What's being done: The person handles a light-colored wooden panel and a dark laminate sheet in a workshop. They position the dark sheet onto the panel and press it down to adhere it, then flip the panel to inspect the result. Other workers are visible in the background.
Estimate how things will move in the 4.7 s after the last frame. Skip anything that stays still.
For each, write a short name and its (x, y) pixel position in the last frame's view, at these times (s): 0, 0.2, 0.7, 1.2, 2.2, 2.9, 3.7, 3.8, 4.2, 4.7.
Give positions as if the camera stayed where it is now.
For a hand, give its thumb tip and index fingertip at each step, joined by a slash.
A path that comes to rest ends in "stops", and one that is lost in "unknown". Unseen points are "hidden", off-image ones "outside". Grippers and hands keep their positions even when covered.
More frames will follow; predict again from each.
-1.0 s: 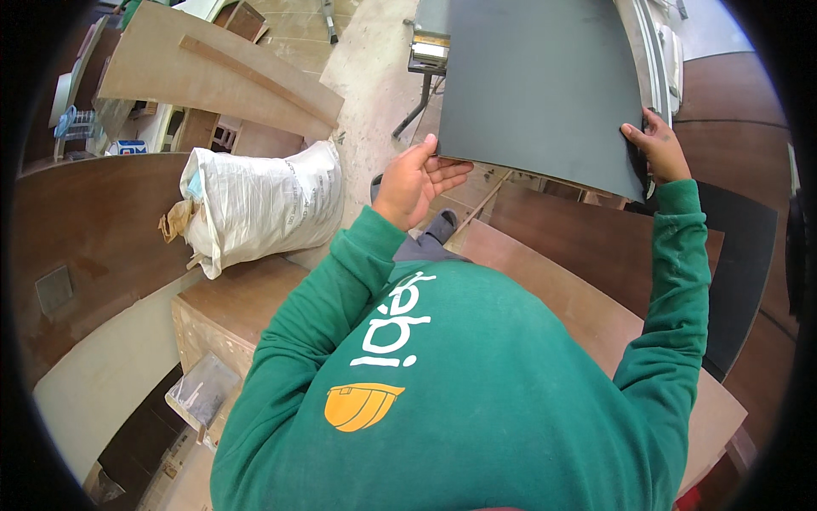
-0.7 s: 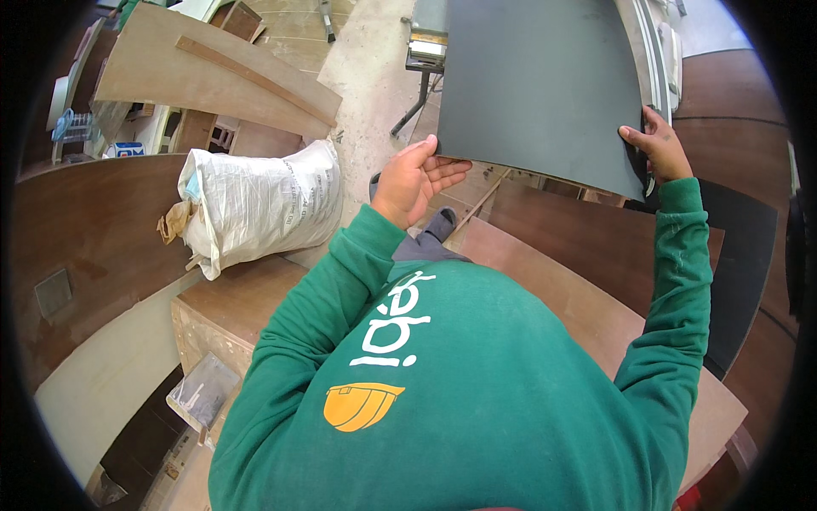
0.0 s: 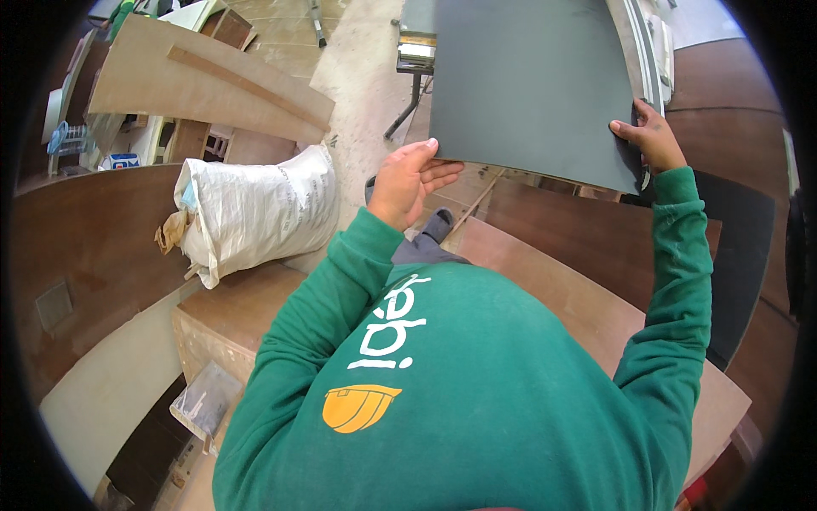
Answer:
dark gray laminate sheet: (530, 72) (526, 73) (518, 80) (511, 80) (511, 73) (519, 55) (524, 53) (523, 52) (516, 49) (517, 55)
left hand: (431, 140)/(449, 145) (433, 142)/(447, 146) (432, 142)/(442, 146) (427, 142)/(438, 146) (426, 142)/(438, 146) (426, 142)/(434, 149) (425, 134)/(432, 140) (428, 135)/(433, 142) (429, 138)/(431, 146) (410, 139)/(418, 147)
right hand: (612, 123)/(626, 100) (609, 122)/(626, 102) (600, 126)/(614, 106) (593, 127)/(609, 103) (589, 129)/(599, 106) (590, 133)/(611, 101) (428, 127)/(429, 91) (454, 119)/(459, 87) (562, 127)/(577, 106) (609, 188)/(608, 185)

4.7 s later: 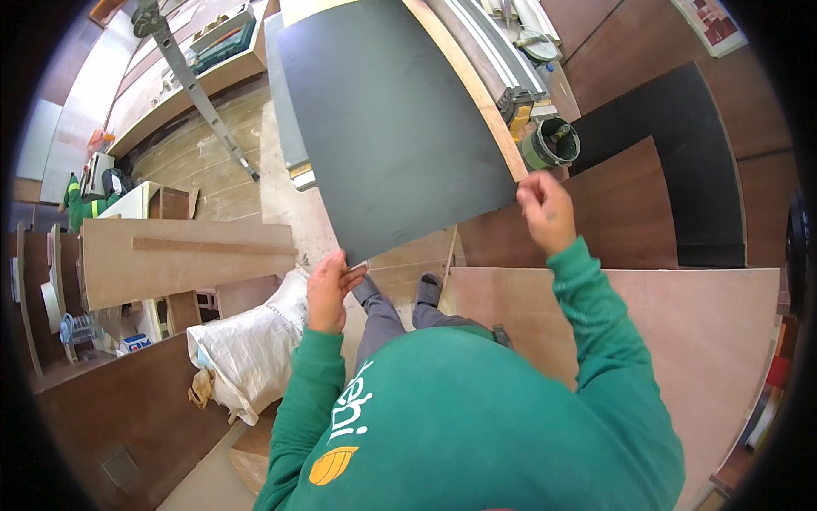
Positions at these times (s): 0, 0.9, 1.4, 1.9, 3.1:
dark gray laminate sheet: (389, 125) (385, 109) stops
left hand: (336, 254)/(348, 255) (388, 328)/(406, 327) (388, 331)/(399, 322) (323, 366)/(326, 374) (354, 173)/(375, 145)
right hand: (523, 192)/(521, 190) (479, 288)/(469, 285) (517, 344)/(468, 341) (480, 275)/(484, 280) (414, 183)/(423, 177)

